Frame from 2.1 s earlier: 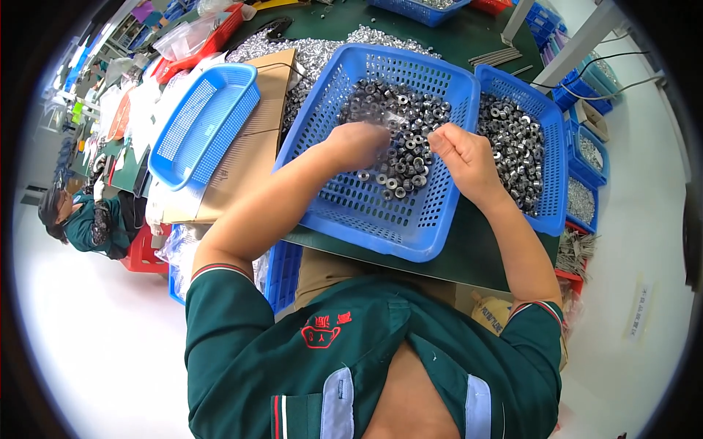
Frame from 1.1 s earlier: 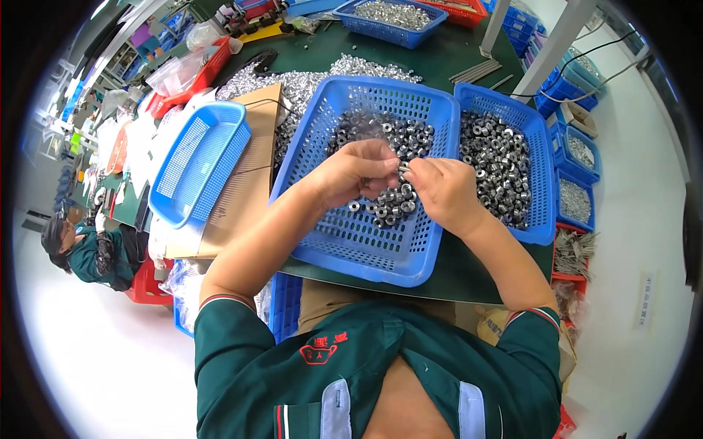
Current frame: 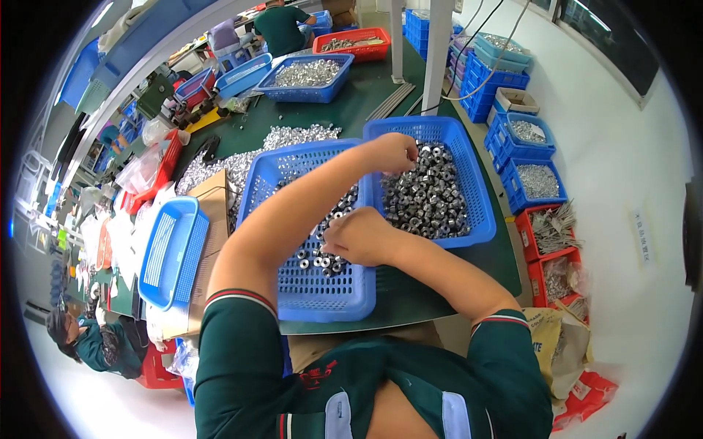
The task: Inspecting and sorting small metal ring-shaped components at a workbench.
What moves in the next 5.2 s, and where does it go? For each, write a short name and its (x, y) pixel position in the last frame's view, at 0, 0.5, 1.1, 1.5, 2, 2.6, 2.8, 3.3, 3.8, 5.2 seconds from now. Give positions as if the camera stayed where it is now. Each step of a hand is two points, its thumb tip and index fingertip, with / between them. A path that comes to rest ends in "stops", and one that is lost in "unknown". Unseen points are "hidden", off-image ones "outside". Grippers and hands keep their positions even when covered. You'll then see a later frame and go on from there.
handful of metal rings: (414, 160) (429, 135) hidden hidden hidden hidden hidden hidden hidden hidden
left hand: (412, 168)/(411, 161) (426, 140)/(432, 132) (299, 262)/(303, 248) (311, 250)/(308, 243) (300, 210)/(307, 211) (300, 214)/(304, 219) (306, 216)/(307, 218) (308, 256)/(304, 247) (301, 236)/(300, 234) (302, 208)/(305, 208)
right hand: (326, 251)/(338, 243) (325, 254)/(324, 239) (330, 247)/(341, 241) (331, 242)/(344, 237) (319, 214)/(326, 210) (319, 221)/(322, 217) (315, 219)/(329, 220) (316, 204)/(333, 211) (316, 212)/(332, 214) (315, 204)/(328, 213)

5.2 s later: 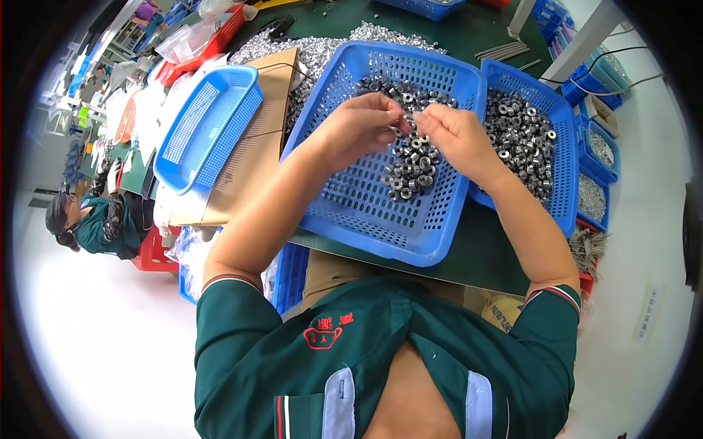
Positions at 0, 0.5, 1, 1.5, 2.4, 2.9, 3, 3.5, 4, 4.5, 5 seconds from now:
handful of metal rings: (400, 125) (384, 135) (369, 144) (380, 137) (407, 116) (397, 121) (394, 122) (386, 127) (386, 136) (404, 117) (536, 128)
left hand: (400, 115)/(401, 116) (391, 178)/(382, 165) (391, 124)/(398, 129) (396, 114)/(409, 123) (405, 108)/(410, 115) (394, 154)/(396, 142) (397, 153)/(399, 142) (395, 104)/(406, 108) (399, 113)/(400, 121) (402, 106)/(407, 108) (533, 137)/(536, 132)
right hand: (418, 116)/(425, 132) (421, 122)/(431, 133) (419, 122)/(430, 133) (415, 129)/(426, 135) (416, 116)/(421, 139) (417, 115)/(425, 134) (416, 116)/(425, 134) (422, 120)/(425, 123) (419, 135)/(425, 136) (411, 119)/(411, 135) (393, 148)/(389, 136)

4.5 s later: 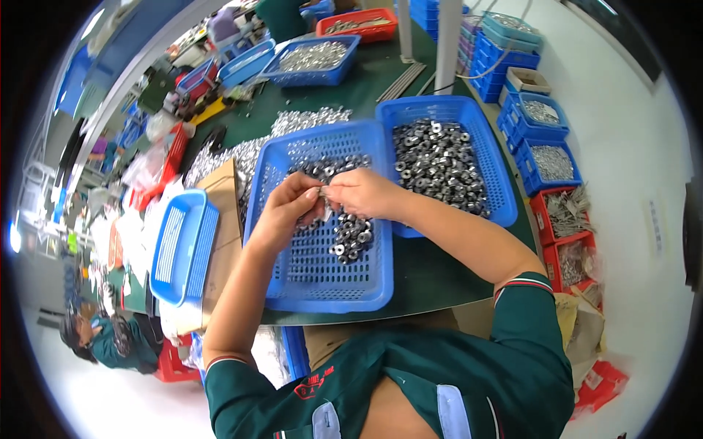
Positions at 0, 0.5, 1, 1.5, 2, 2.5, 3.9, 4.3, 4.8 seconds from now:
handful of metal rings: (319, 194) (448, 140) (444, 115) hidden hidden hidden hidden hidden hidden
handful of metal rings: hidden hidden hidden hidden hidden hidden (327, 198) (324, 211) (315, 213)
left hand: (313, 186)/(319, 186) (448, 150)/(450, 143) (444, 124)/(447, 114) (328, 239)/(332, 229) (343, 253)/(346, 241) (334, 226)/(330, 220) (322, 190)/(327, 196) (325, 221)/(334, 211) (335, 231)/(334, 222)
right hand: (326, 193)/(334, 205) (326, 221)/(321, 211) (329, 225)/(324, 213) (330, 198)/(343, 197) (333, 203)/(344, 200) (331, 202)/(345, 200) (334, 194)/(349, 201) (330, 187)/(345, 202) (330, 196)/(345, 201)

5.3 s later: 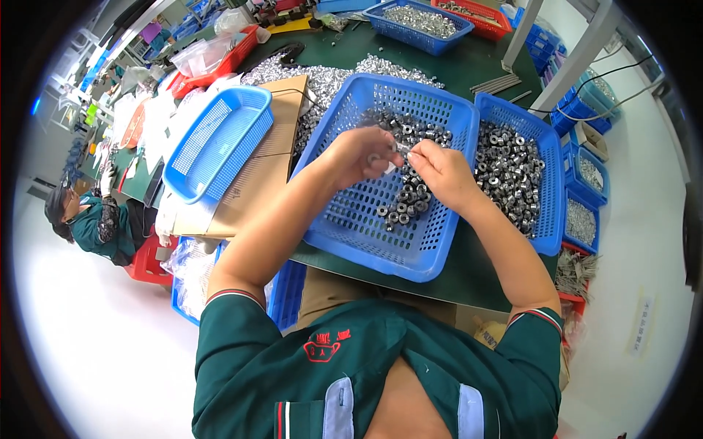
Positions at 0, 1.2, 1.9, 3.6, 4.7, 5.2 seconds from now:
handful of metal rings: (375, 160) (404, 153) hidden (390, 156) (534, 143) hidden
left hand: (388, 137)/(395, 141) (407, 142)/(403, 150) (376, 213)/(380, 199) (394, 146)/(395, 150) (528, 143)/(536, 139) (387, 178)/(388, 169)
right hand: (412, 158)/(418, 160) (414, 157)/(421, 162) (413, 154)/(417, 169) (403, 162)/(415, 169) (384, 189)/(378, 174) (406, 153)/(413, 163)

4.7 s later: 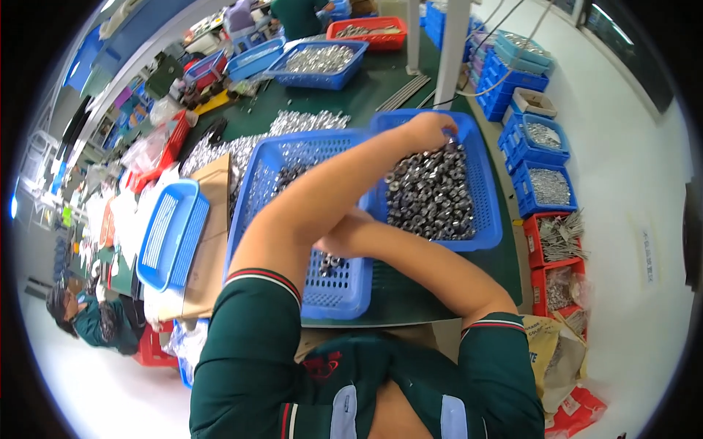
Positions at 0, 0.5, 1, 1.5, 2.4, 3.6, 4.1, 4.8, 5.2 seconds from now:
left hand: (441, 138)/(451, 130) (310, 227)/(310, 219) (328, 243)/(323, 240) (298, 191)/(300, 193) (307, 192)/(310, 199) (293, 187)/(305, 188) (301, 192)/(305, 196) (303, 193)/(306, 202) (327, 258)/(319, 253)
right hand: (305, 241)/(301, 227) (308, 204)/(322, 209) (312, 207)/(324, 209) (315, 203)/(322, 203) (316, 204)/(330, 208) (312, 198)/(318, 199) (315, 203)/(325, 202) (314, 208)/(326, 212) (314, 195)/(326, 203)

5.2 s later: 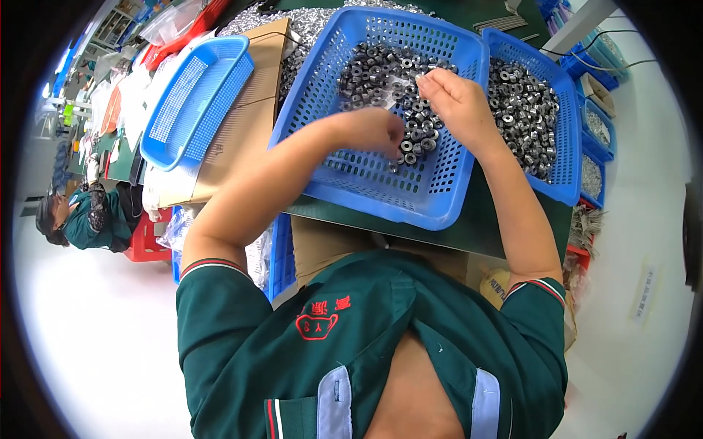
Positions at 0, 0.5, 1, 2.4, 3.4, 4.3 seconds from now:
thin metal gauge pin: (418, 77) (415, 79) (411, 87) (534, 142) (565, 158) (462, 157)
handful of metal rings: (405, 87) (403, 87) (401, 87) (402, 88) (560, 109) hidden
left hand: (400, 155)/(389, 147) (402, 138)/(394, 139) (394, 79)/(399, 79) (425, 115)/(425, 93) (553, 116)/(555, 108) (417, 145)/(419, 134)
right hand: (421, 80)/(425, 93) (418, 82)/(427, 94) (417, 93)/(416, 92) (533, 142)/(533, 147) (564, 160)/(564, 162) (465, 166)/(469, 162)

